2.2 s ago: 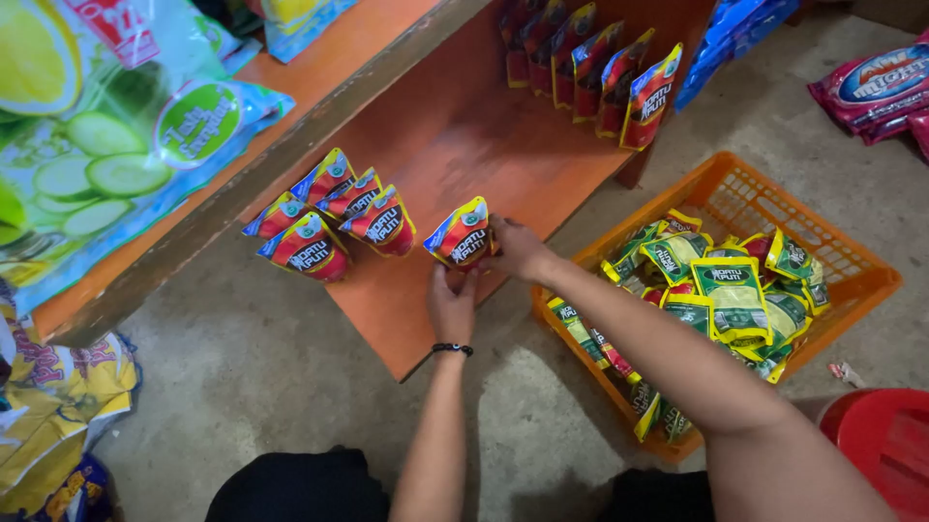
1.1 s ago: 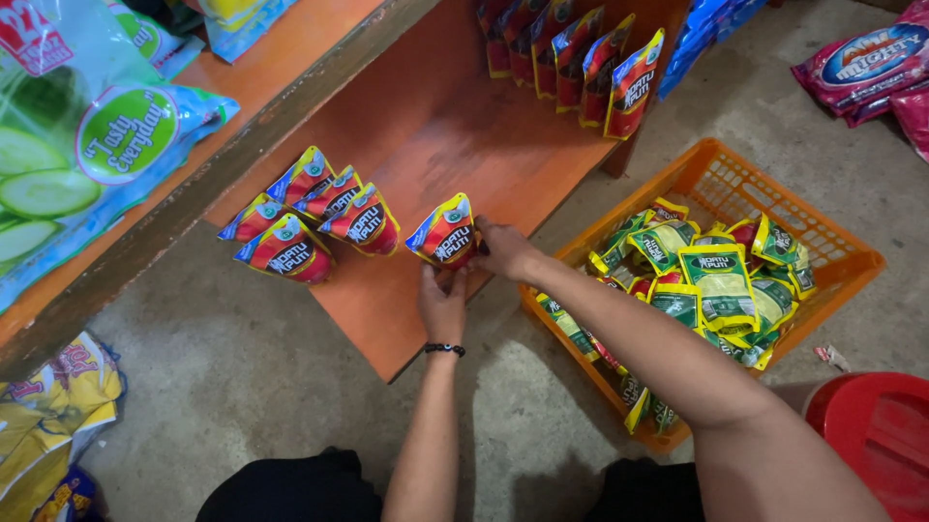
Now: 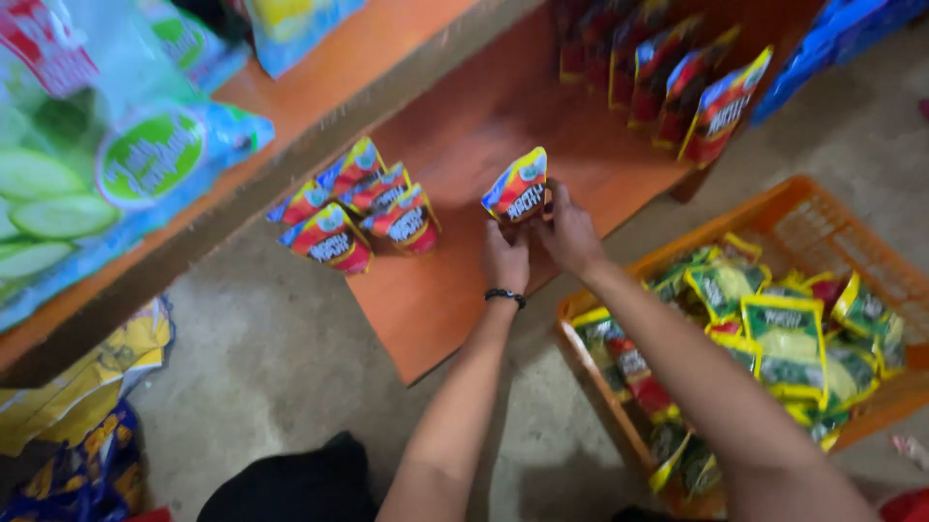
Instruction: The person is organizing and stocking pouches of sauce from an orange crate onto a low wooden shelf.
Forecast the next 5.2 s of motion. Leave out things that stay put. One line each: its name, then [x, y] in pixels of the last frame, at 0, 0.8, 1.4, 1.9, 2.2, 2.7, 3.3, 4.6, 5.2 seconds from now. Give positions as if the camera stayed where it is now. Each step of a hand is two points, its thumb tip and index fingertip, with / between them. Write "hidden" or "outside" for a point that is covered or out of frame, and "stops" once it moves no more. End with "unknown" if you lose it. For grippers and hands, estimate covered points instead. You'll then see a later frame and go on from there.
red Datu Puti sauce pouch: [518, 188] [545, 112] [555, 92] [552, 76] [556, 82] [560, 69] [557, 71] [566, 73] [566, 73]
red Datu Puti sauce pouch: [405, 222] [405, 222] [405, 222] [405, 222] [405, 222] [405, 222] [405, 222] [401, 248] [433, 237]
left hand: [526, 225]/[509, 220] [537, 161]/[523, 154] [550, 140]/[533, 137] [548, 128]/[532, 116] [553, 122]/[538, 117] [556, 119]/[545, 115] [558, 127]/[534, 117] [385, 243]/[372, 233] [417, 231]/[419, 243]
right hand: [532, 218]/[548, 178] [553, 167]/[566, 124] [559, 143]/[573, 106] [563, 137]/[573, 97] [561, 138]/[573, 100] [557, 137]/[571, 103] [558, 142]/[563, 111] [422, 217]/[432, 220] [453, 196]/[450, 205]

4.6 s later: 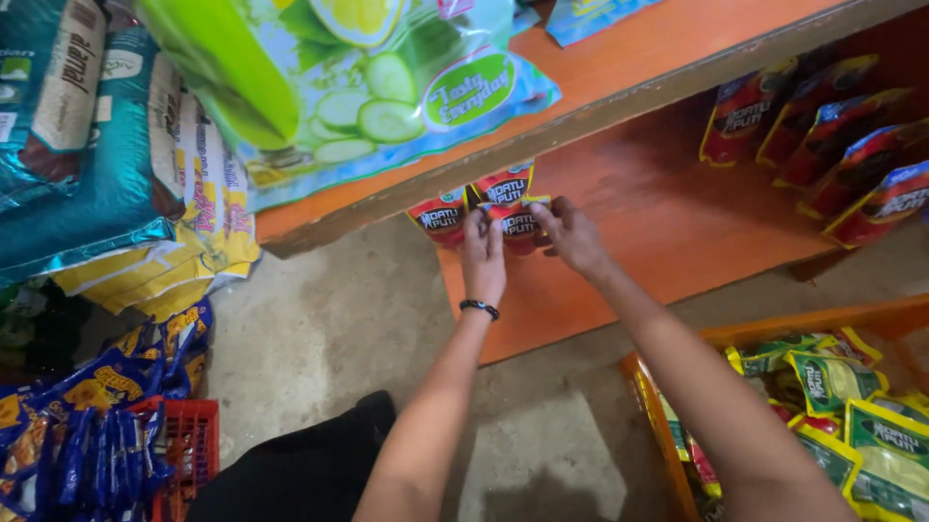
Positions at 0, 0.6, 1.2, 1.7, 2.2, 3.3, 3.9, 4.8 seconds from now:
red Datu Puti sauce pouch: [520, 226] [558, 226] [588, 227] [670, 191] [740, 159] [767, 124] [766, 136] [766, 136]
left hand: [493, 220]/[482, 207] [526, 216]/[524, 229] [570, 260]/[554, 253] [629, 224]/[623, 219] [680, 197]/[666, 192] [714, 171]/[663, 157] [686, 183]/[634, 164] [499, 223]/[470, 199]
right hand: [536, 205]/[540, 210] [575, 193]/[566, 202] [580, 254]/[596, 229] [647, 219]/[672, 190] [689, 217]/[726, 181] [696, 205]/[739, 166] [698, 211]/[756, 165] [507, 205]/[524, 181]

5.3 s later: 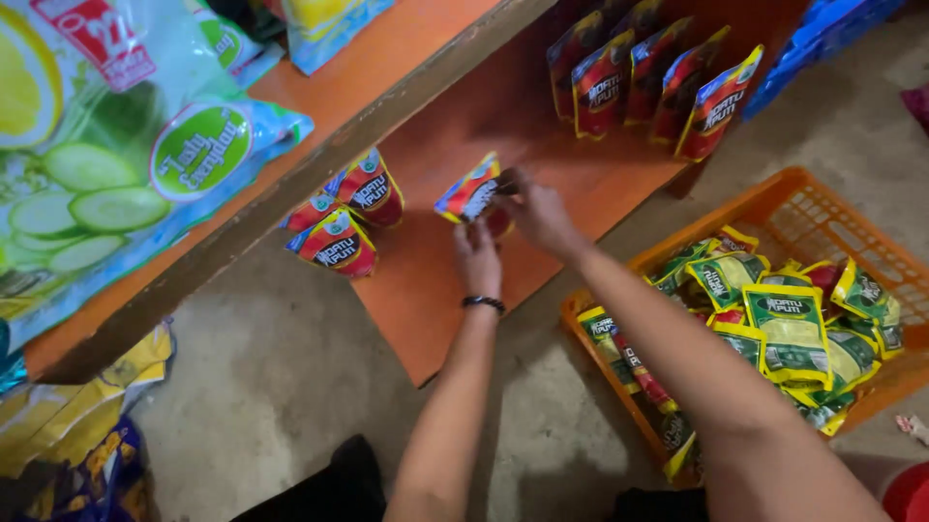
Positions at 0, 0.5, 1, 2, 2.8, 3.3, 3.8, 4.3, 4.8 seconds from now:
red Datu Puti sauce pouch: [476, 197] [577, 189] [590, 176] [608, 131] [622, 123] [623, 121] [618, 123] [614, 136] [614, 136]
left hand: [478, 219]/[471, 215] [566, 205]/[558, 201] [578, 199]/[559, 189] [585, 160]/[556, 155] [595, 154]/[566, 151] [599, 151]/[569, 150] [600, 150]/[572, 153] [603, 169]/[573, 155] [422, 277]/[407, 264]
right hand: [495, 197]/[501, 180] [588, 184]/[595, 175] [588, 197]/[599, 165] [594, 187]/[617, 146] [605, 185]/[628, 136] [604, 183]/[627, 134] [604, 184]/[627, 133] [609, 170]/[637, 137] [452, 228]/[451, 210]

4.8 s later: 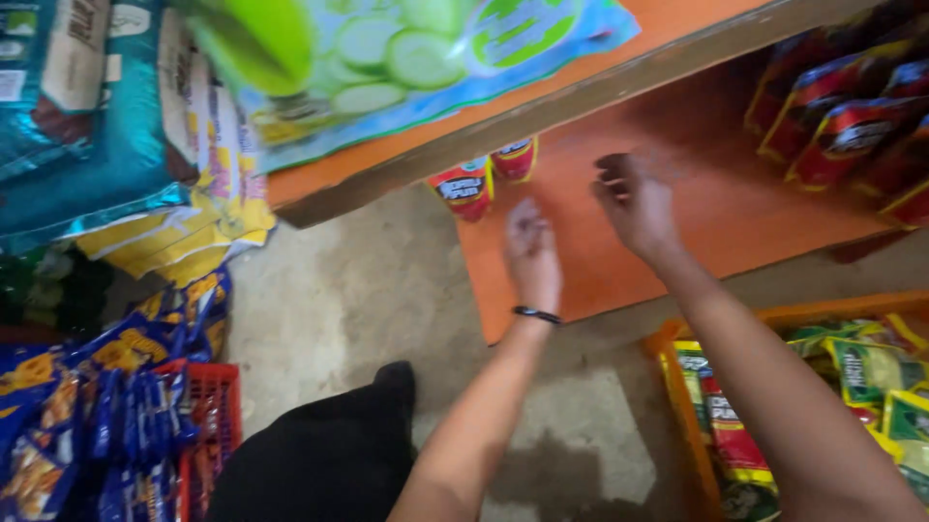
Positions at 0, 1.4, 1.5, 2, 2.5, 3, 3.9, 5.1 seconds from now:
red Datu Puti sauce pouch: [463, 187] [710, 182] [759, 181] [821, 190] [821, 174] [839, 175] [831, 184] [831, 184]
left hand: [542, 223]/[530, 206] [670, 208]/[661, 198] [713, 208]/[707, 201] [758, 216]/[738, 196] [759, 202]/[728, 186] [766, 213]/[742, 209] [772, 219]/[730, 183] [484, 244]/[474, 247]
right hand: [596, 183]/[603, 164] [726, 183]/[742, 172] [769, 188]/[788, 179] [803, 225]/[851, 194] [783, 230]/[830, 196] [787, 230]/[834, 194] [792, 230]/[826, 219] [515, 258]/[520, 245]

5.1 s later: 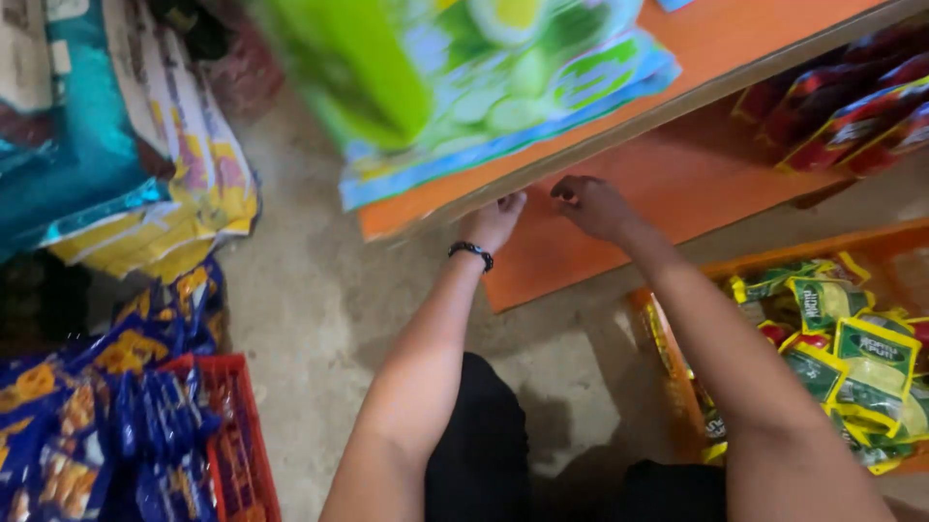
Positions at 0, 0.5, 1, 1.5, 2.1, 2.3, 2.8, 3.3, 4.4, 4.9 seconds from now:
red Datu Puti sauce pouch: hidden [464, 164] [464, 142] [623, 151] [735, 170] [718, 159] [717, 111] [728, 65] [780, 30] [772, 35]
left hand: [523, 195]/[510, 200] [456, 164]/[450, 167] [438, 151]/[423, 138] [555, 174]/[552, 155] [653, 210]/[633, 180] [645, 205]/[627, 197] [653, 155]/[631, 151] [643, 119]/[626, 113] [656, 92]/[643, 83] [653, 96]/[637, 77]
right hand: [555, 205]/[558, 193] [556, 207]/[555, 202] [553, 209]/[553, 204] [555, 205]/[566, 165] [645, 219]/[678, 183] [648, 210]/[678, 179] [657, 176]/[681, 145] [656, 140]/[679, 114] [667, 121]/[686, 91] [666, 125]/[687, 91]

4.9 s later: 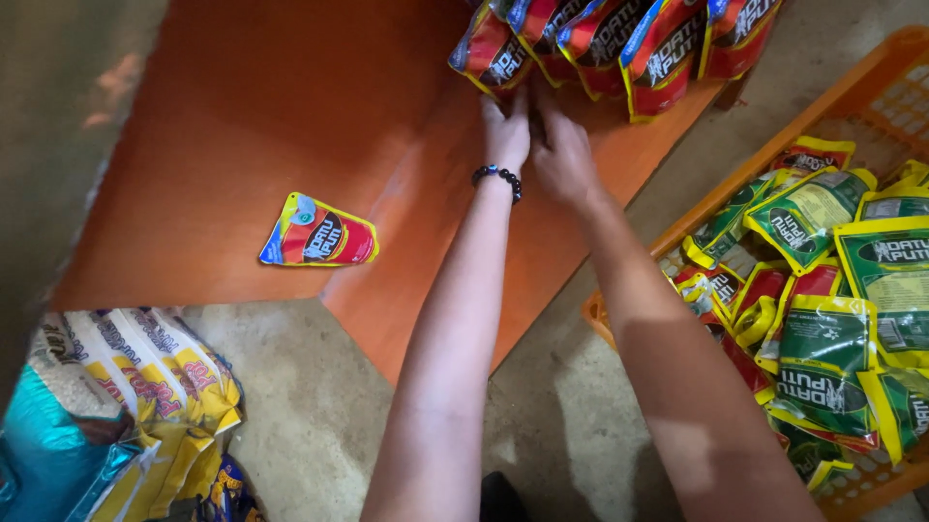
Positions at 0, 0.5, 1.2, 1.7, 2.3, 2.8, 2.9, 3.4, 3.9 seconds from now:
red Datu Puti sauce pouch: [496, 54] [476, 91] stops
red Datu Puti sauce pouch: [319, 235] [319, 235] [329, 209] [434, 196] [503, 188] [513, 149] [519, 130] [517, 101] [531, 71]
left hand: [522, 87]/[499, 74] [480, 161]/[460, 149] [353, 208]/[342, 213] [462, 195]/[462, 205] [530, 207]/[517, 196] [541, 165]/[526, 162] [543, 151]/[528, 150] [541, 135]/[531, 131] [546, 113]/[541, 103]
right hand: [532, 128]/[532, 82] [520, 135]/[528, 104] [419, 212]/[420, 197] [493, 192]/[501, 157] [540, 211]/[558, 166] [555, 193]/[561, 146] [551, 179]/[564, 135] [550, 164]/[561, 109] [555, 141]/[568, 94]

